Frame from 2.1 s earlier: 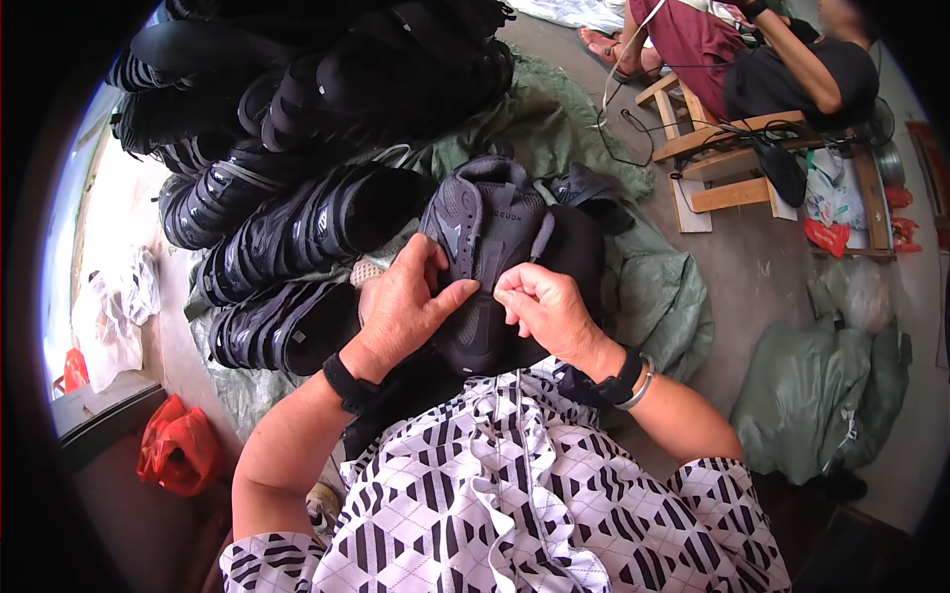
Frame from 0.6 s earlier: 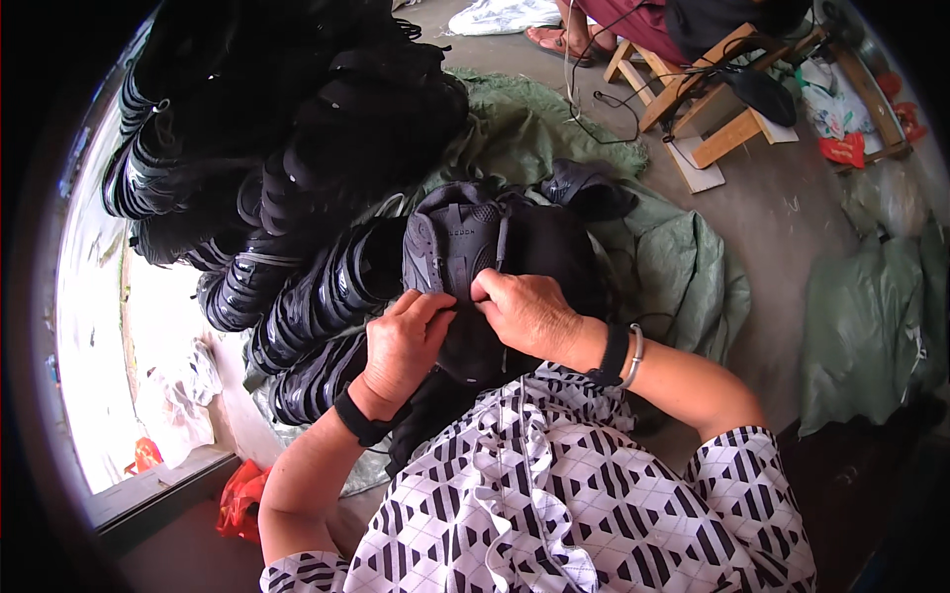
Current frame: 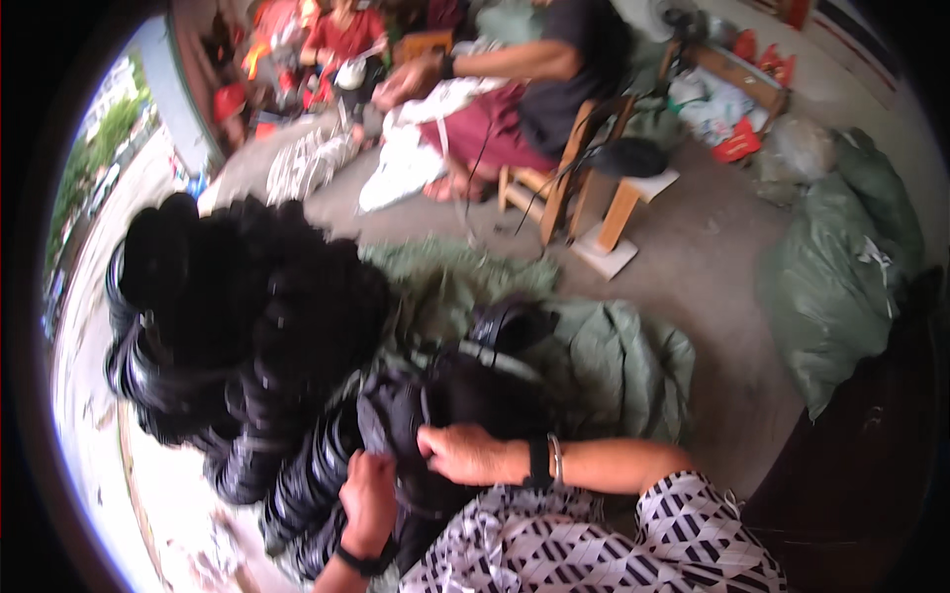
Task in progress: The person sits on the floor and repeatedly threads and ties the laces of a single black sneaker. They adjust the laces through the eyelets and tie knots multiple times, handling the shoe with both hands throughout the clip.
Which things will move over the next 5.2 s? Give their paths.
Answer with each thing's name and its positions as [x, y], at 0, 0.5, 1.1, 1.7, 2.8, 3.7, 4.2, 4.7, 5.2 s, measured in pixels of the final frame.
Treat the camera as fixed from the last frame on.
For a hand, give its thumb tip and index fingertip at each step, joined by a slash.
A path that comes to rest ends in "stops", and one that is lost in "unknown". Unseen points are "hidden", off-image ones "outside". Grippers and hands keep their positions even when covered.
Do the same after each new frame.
dark shoelace: [407, 460] [456, 433] [419, 453] [422, 448] [427, 454] [415, 442] [395, 442] [464, 434] [431, 447]
left hand: [376, 463]/[375, 464] [294, 374]/[290, 365] [172, 495]/[163, 481] [398, 430]/[404, 428] [418, 449]/[415, 447] [413, 453]/[412, 447] [374, 406]/[375, 404] [370, 423]/[377, 422] [371, 453]/[363, 433]
right hand: [437, 462]/[435, 453] [682, 293]/[656, 281] [823, 376]/[826, 365] [452, 423]/[454, 420] [430, 454]/[428, 465] [436, 460]/[438, 448] [427, 458]/[432, 447] [513, 380]/[501, 383] [549, 373]/[543, 384]

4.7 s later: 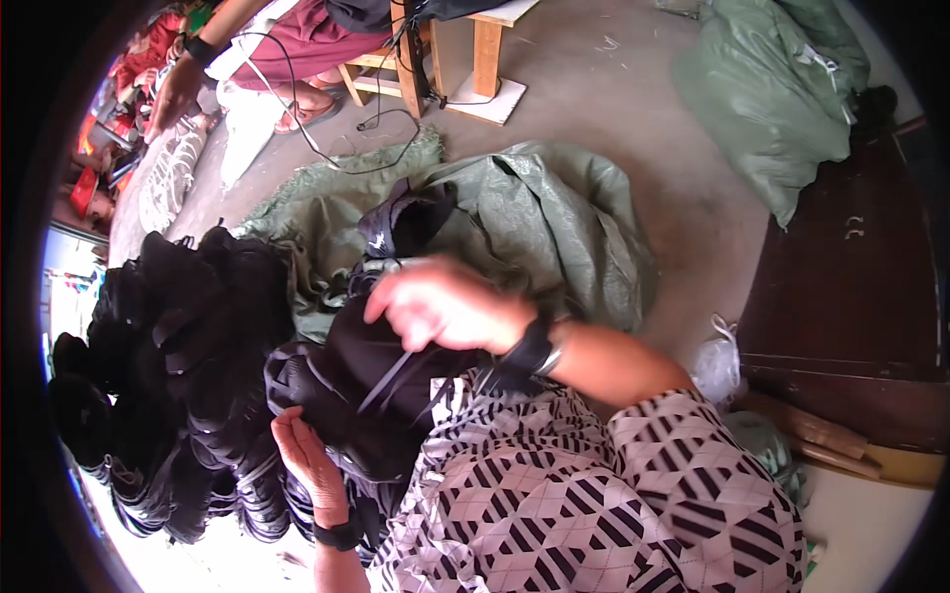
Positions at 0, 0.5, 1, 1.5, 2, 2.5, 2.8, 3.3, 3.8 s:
dark shoelace: [378, 388] [357, 416] [358, 422] [349, 429] [341, 429] [344, 431] [343, 440] [349, 425] [334, 428]
left hand: [293, 421]/[299, 415] [311, 451]/[295, 433] [345, 455]/[350, 453] [352, 447]/[358, 453] [353, 443]/[352, 452] [356, 440]/[355, 445] [357, 442]/[337, 440] [354, 438]/[338, 426] [353, 439]/[336, 435]
right hand: [393, 308]/[383, 316] [440, 274]/[440, 289] [447, 424]/[459, 415] [292, 392]/[308, 403] [331, 426]/[356, 431] [332, 429]/[364, 432] [341, 438]/[367, 438] [343, 422]/[349, 425] [333, 411]/[324, 403]

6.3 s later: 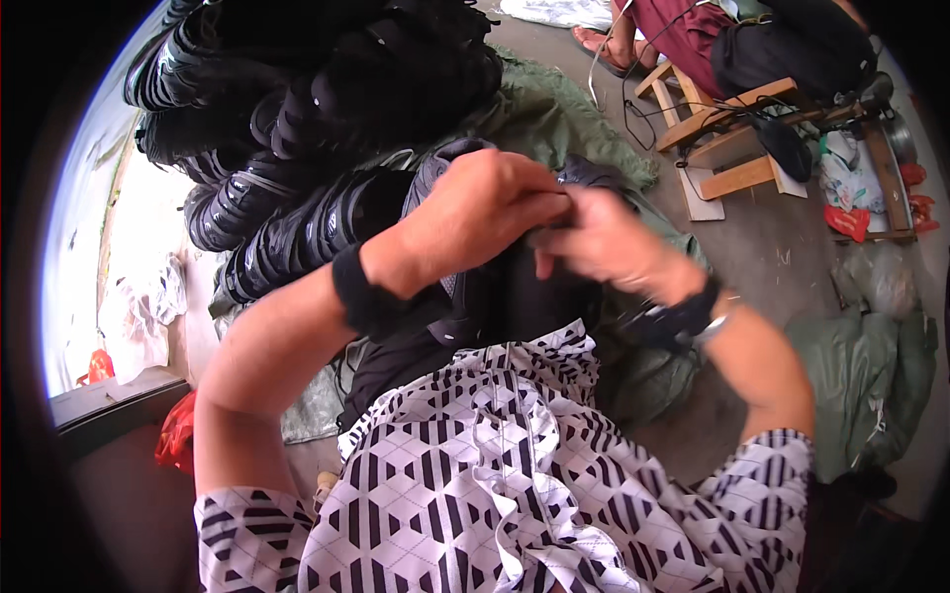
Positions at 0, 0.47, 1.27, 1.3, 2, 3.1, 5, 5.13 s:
black sneaker: [460, 267] [456, 242] stops
dark shoelace: [527, 237] [481, 238] [490, 244] [489, 244] [485, 260] [502, 153] [455, 257] [450, 264]
left hand: [551, 205]/[550, 203] [414, 273]/[404, 266] [434, 273]/[422, 264] [434, 272]/[422, 263] [436, 276]/[431, 263] [458, 309]/[429, 230] [410, 236]/[413, 243] [413, 280]/[405, 297]
right hand: [532, 236]/[532, 241] [474, 273]/[496, 269] [506, 249]/[510, 242] [507, 246]/[510, 241] [506, 286]/[503, 291] [632, 7]/[623, 17] [525, 219]/[522, 206] [600, 208]/[592, 208]

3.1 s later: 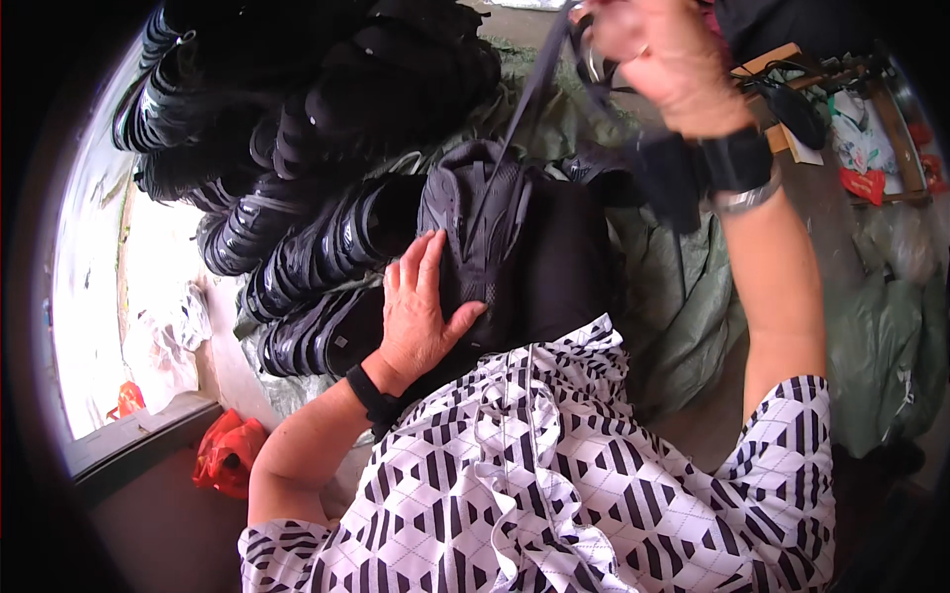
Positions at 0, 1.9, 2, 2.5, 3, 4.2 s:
dark shoelace: [502, 156] [470, 263] [467, 269] [471, 264] [487, 263] [477, 260]
left hand: [479, 313]/[441, 238] [423, 245]/[427, 252] [431, 288]/[425, 306] [439, 260]/[439, 269] [453, 249]/[439, 253] [449, 253]/[443, 263]
right hand: outside [537, 216]/[533, 204] [613, 196]/[606, 196] [569, 217]/[557, 213] [535, 259]/[537, 265] [517, 261]/[518, 259]

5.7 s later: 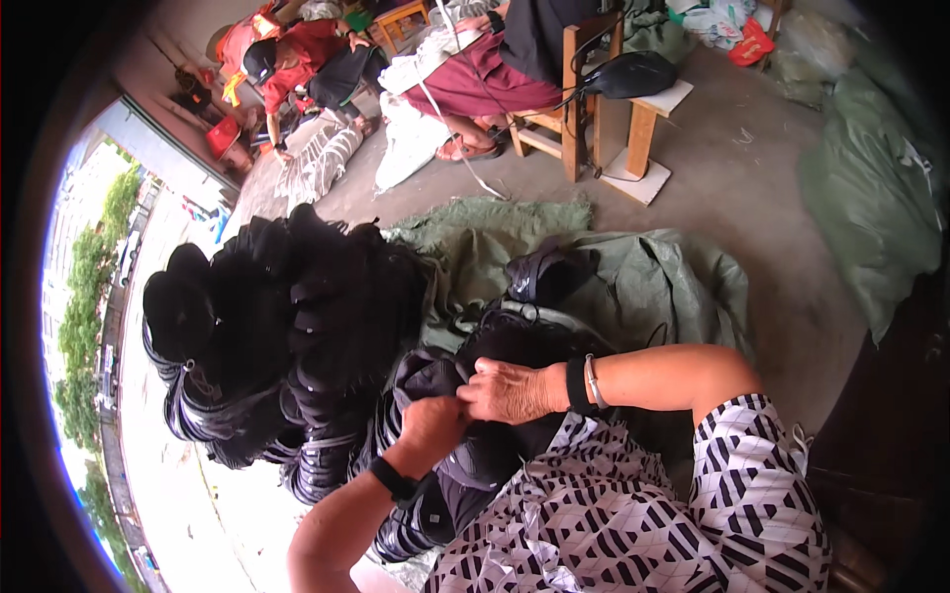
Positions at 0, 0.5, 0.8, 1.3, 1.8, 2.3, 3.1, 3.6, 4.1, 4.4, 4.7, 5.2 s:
black sneaker: [453, 418] [450, 417] [470, 405] [489, 397] [482, 402] [480, 400] [451, 413] stops
dark shoelace: [460, 418] [439, 433] [431, 430] [456, 423] [452, 424] [459, 410] [454, 421] [448, 418] [464, 412] [457, 417] stops
left hand: [468, 414]/[459, 413] [415, 399]/[418, 402] [383, 398]/[392, 402] [250, 507]/[257, 509] [439, 461]/[437, 447] [428, 411]/[417, 409] [406, 427]/[405, 423] [321, 433]/[322, 423] [386, 451]/[383, 438] [413, 427]/[416, 418] [419, 432]/[422, 429] [428, 429]/[439, 436]
right hand: [485, 413]/[481, 411] [474, 423]/[477, 419] [440, 434]/[445, 438] [767, 171]/[761, 170] [485, 393]/[490, 396] [483, 372]/[487, 368] [494, 429]/[495, 417] [479, 386]/[485, 380] [530, 337]/[529, 344] [491, 397]/[497, 401] stops

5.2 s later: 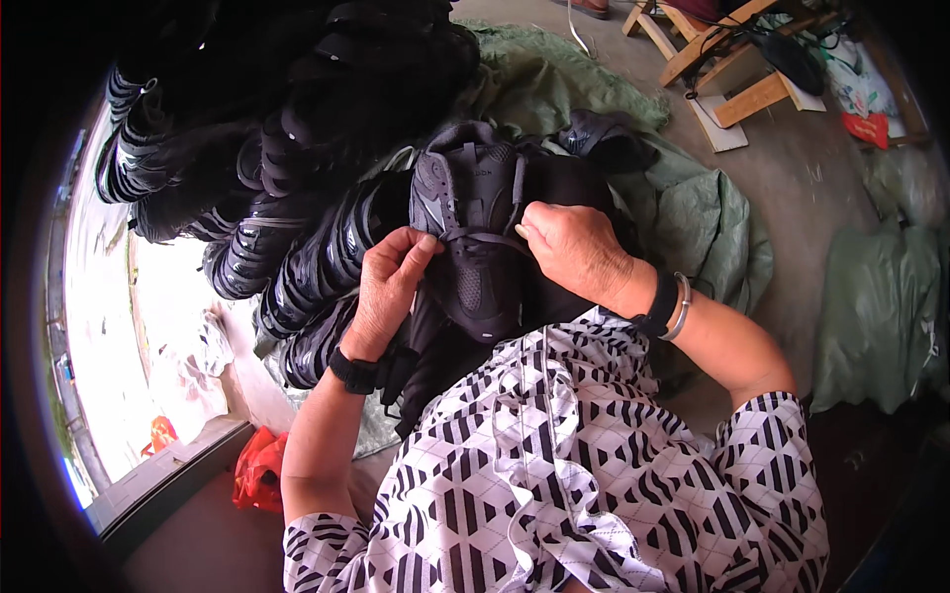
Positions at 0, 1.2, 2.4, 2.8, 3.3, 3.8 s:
dark shoelace: [475, 237] [484, 245] [480, 237] [444, 230] [468, 224] [490, 226]
left hand: [431, 237]/[438, 253] [443, 229]/[437, 218] [461, 164]/[466, 171] [451, 151]/[477, 157] [257, 189]/[277, 180] [414, 260]/[415, 234]
right hand: [522, 228]/[540, 232] outside [506, 127]/[502, 139] [468, 141]/[462, 179] [757, 106]/[742, 102] [688, 148]/[683, 155]

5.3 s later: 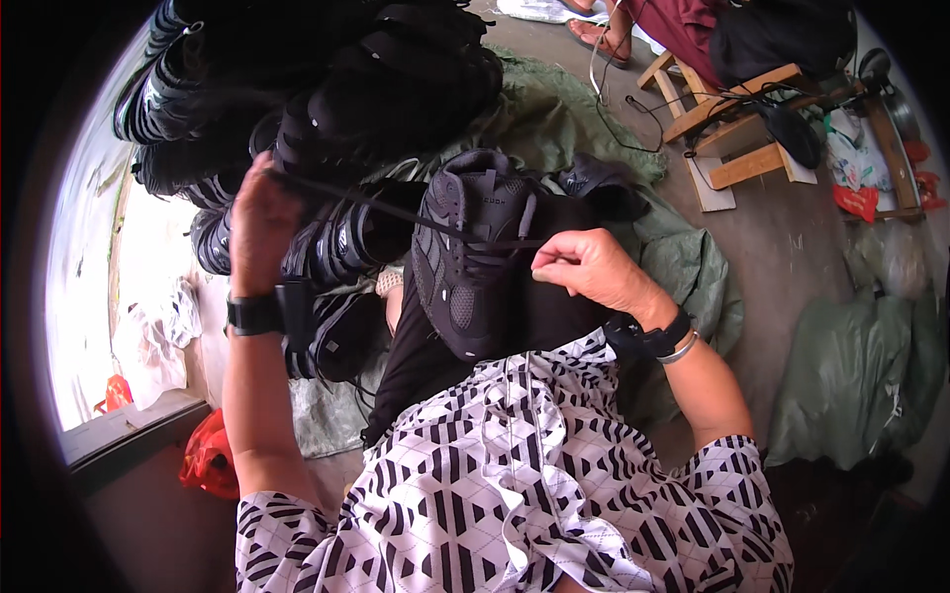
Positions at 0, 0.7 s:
left hand: [272, 164]/[281, 150] [342, 269]/[347, 286]
right hand: [541, 265]/[541, 264] [620, 233]/[612, 235]

